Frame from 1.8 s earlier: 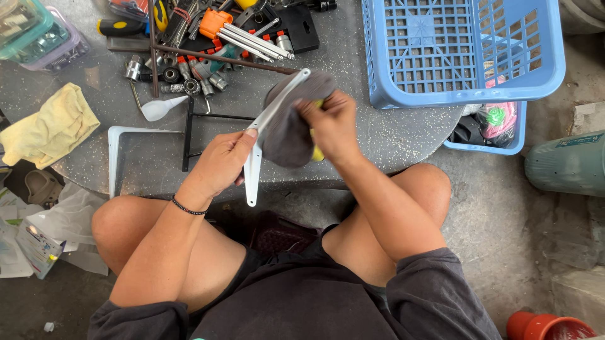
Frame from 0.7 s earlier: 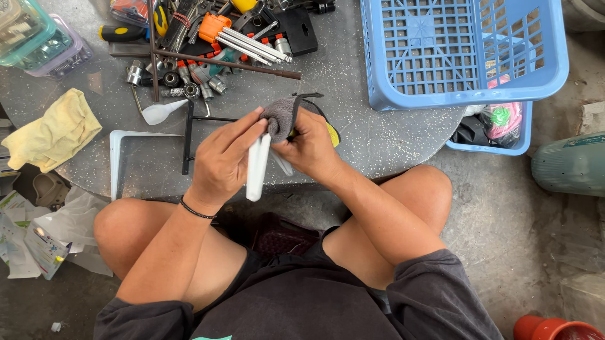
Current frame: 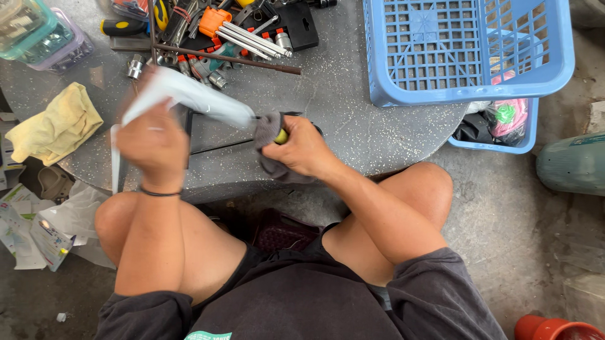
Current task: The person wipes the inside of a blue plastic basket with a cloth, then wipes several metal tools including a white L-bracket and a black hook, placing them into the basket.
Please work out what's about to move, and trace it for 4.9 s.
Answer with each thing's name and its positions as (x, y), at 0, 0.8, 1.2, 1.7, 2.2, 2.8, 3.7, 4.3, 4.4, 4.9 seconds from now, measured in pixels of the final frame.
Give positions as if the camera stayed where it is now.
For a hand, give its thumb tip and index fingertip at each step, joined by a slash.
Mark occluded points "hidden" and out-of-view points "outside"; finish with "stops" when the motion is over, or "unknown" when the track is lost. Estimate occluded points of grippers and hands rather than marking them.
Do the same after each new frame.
white metal L-bracket: (175, 85) (258, 141) (261, 124) (269, 122) (235, 116) (229, 120) (219, 131) (242, 110) (248, 115) (256, 116)
white metal L-bracket: (116, 151) (116, 151) (116, 151) (116, 151) (116, 151) (116, 151) (122, 133) (229, 103) (234, 112) (247, 111)
grey and yellow cloth: (276, 144) (286, 123) (287, 141) (298, 124) (310, 122) (293, 128) (328, 117) stops
left hand: (164, 97)/(165, 87) (255, 133)/(270, 132) (260, 125)/(267, 143) (268, 128)/(277, 145) (227, 117)/(249, 119) (232, 139)/(236, 124) (132, 141)/(125, 140) (237, 126)/(229, 116) (241, 127)/(236, 116) (255, 131)/(251, 119)
right hand: (265, 147)/(261, 138) (275, 122)/(276, 107) (274, 131)/(271, 119) (288, 120)/(293, 98) (316, 117)/(321, 93) (280, 117)/(277, 106) (266, 121)/(264, 113) (294, 100)/(297, 93) (299, 97)/(303, 88) (278, 119)/(288, 82)

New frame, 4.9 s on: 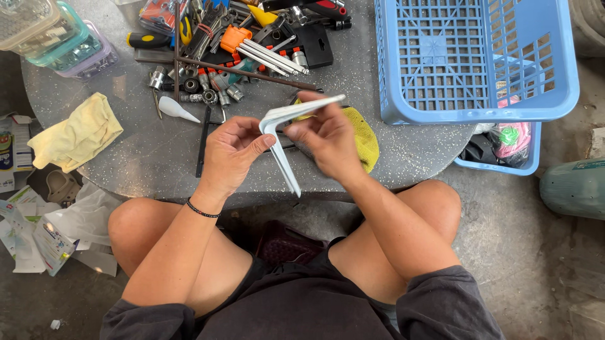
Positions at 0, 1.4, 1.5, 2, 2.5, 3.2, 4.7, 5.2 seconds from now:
white metal L-bracket: (271, 126) (473, 52) (473, 7) outside outside hidden (471, 19) (471, 19)
white metal L-bracket: (266, 120) (437, 50) (450, 13) outside outside hidden (474, 17) (474, 17)
large blue plastic basket: (473, 54) (473, 54) (473, 54) (473, 54) (473, 54) (431, 90) (461, 76) (458, 74)
left hand: (269, 139)/(266, 128) (265, 130)/(274, 125) (272, 133)/(273, 126) (279, 128)/(279, 118) (279, 124)/(278, 114) (387, 204)/(392, 174) (400, 172)/(401, 137) (251, 138)/(242, 111)
right hand: (293, 129)/(303, 94) (414, 70)/(416, 54) unknown

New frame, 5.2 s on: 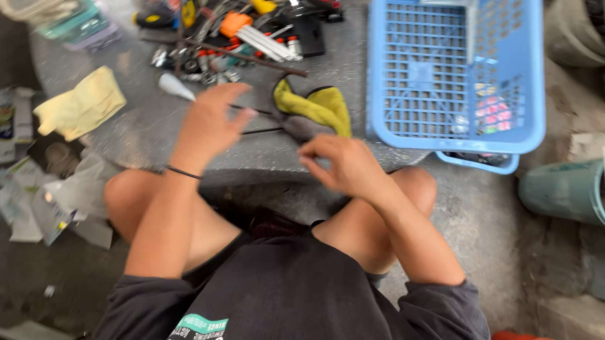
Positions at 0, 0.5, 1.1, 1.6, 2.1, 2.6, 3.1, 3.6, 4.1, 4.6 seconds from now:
grey and yellow cloth: (312, 110) (306, 112) (313, 123) (313, 118) (313, 118) (319, 115) (307, 135) (281, 132) (298, 128) (282, 140)
small white plastic funnel: (174, 86) (177, 91) (159, 93) (160, 91) stops
black metal hook bracket: (257, 123) (257, 123) (257, 123) (257, 123) (257, 123) (246, 118) (215, 88) (298, 81) (283, 106) (277, 87)
left hand: (251, 115)/(244, 89) (173, 114)/(176, 92) (163, 97)/(158, 90) (165, 99)/(157, 94) (187, 111)/(169, 109) (192, 119)/(183, 114) (146, 124)/(155, 120) (236, 116)/(241, 111) (231, 140)/(236, 136) (223, 130)/(229, 125)
right hand: (307, 161)/(306, 152) (292, 127)/(300, 118) (338, 108)/(339, 119) (336, 104)/(338, 117) (340, 104)/(340, 116) (353, 103)/(349, 112) (329, 118)/(327, 114) (269, 146)/(271, 146) (318, 103)/(315, 101) (266, 148)/(268, 149)

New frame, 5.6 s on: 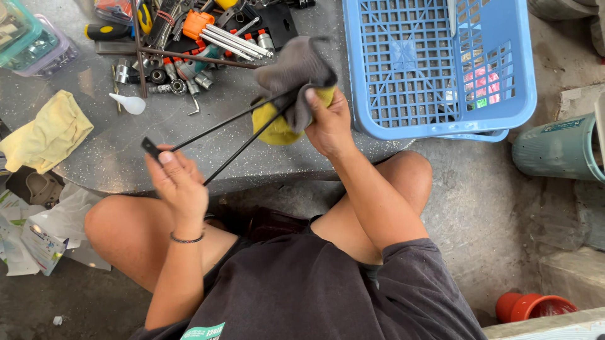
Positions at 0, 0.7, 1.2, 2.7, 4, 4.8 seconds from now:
grey and yellow cloth: (293, 93) (288, 123) (277, 127) (277, 119) (295, 88) (273, 138)
black metal hook bracket: (236, 127) (224, 133) (221, 128) (259, 136) (151, 131) (218, 132)
left hand: (166, 153)/(176, 150) (138, 153)/(150, 151) (140, 147)/(154, 148) (257, 120)/(254, 108) (72, 109)/(65, 101) (208, 126)/(172, 104)
right hand: (319, 94)/(307, 81) (290, 109)/(290, 105) (297, 111)/(281, 108) (262, 134)/(265, 120) (340, 83)/(328, 78) (277, 103)/(280, 98)

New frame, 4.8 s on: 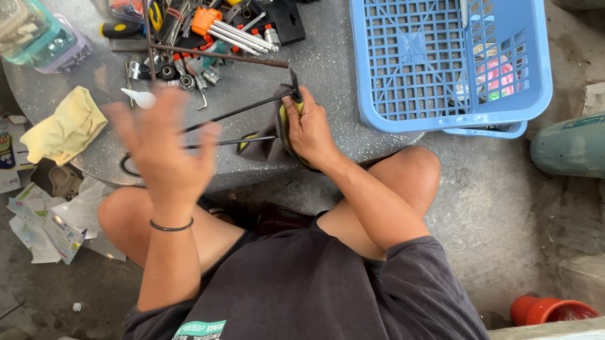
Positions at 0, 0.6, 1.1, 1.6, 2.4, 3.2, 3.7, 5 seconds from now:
grey and yellow cloth: (282, 134) (270, 134) (268, 125) (286, 110) (292, 106) (278, 100) (269, 125) (212, 133)
black metal hook bracket: (227, 127) (246, 133) (261, 167) (233, 134) (218, 148) (210, 145) (226, 131) (209, 140)
left hand: (216, 121)/(181, 98) (240, 132)/(235, 128) (263, 157)/(260, 152) (227, 141)/(224, 134) (195, 165)/(177, 163) (207, 151)/(176, 157) (207, 143)/(176, 153) (205, 140)/(176, 149)
right hand: (286, 99)/(289, 94) (282, 106)/(281, 85) (287, 109)/(280, 86) (300, 100)/(287, 83) (302, 84)/(306, 74) (271, 131)/(266, 101) (275, 120)/(268, 108) (219, 143)/(212, 130)

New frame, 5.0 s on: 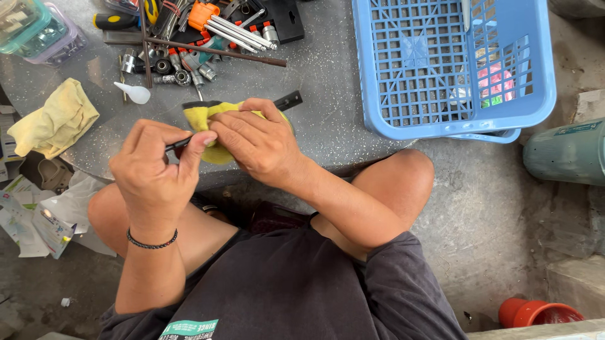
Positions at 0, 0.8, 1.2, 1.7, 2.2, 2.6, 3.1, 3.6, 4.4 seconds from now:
grey and yellow cloth: (216, 125) (271, 128) (260, 136) (291, 109) (269, 141) (261, 149) (262, 148) (252, 154) (259, 171)
black metal hook bracket: (213, 132) (209, 117) (192, 125) (146, 115) (209, 134) (205, 152) (250, 161) (202, 163) (187, 156)
left hand: (208, 132)/(179, 140) (163, 121)/(162, 122) (186, 117)/(100, 119) (106, 135)/(2, 124) (187, 152)/(126, 132) (158, 157)/(102, 159) (241, 204)/(214, 222) (170, 180)/(101, 195) (158, 173)/(77, 190)
right hand: (223, 136)/(216, 122) (282, 97)/(270, 90) (270, 119)/(264, 108) (323, 79)/(322, 73) (282, 98)/(275, 101) (264, 128)/(258, 123) (261, 110)/(259, 111) (246, 138)/(237, 127) (248, 152)/(247, 142)

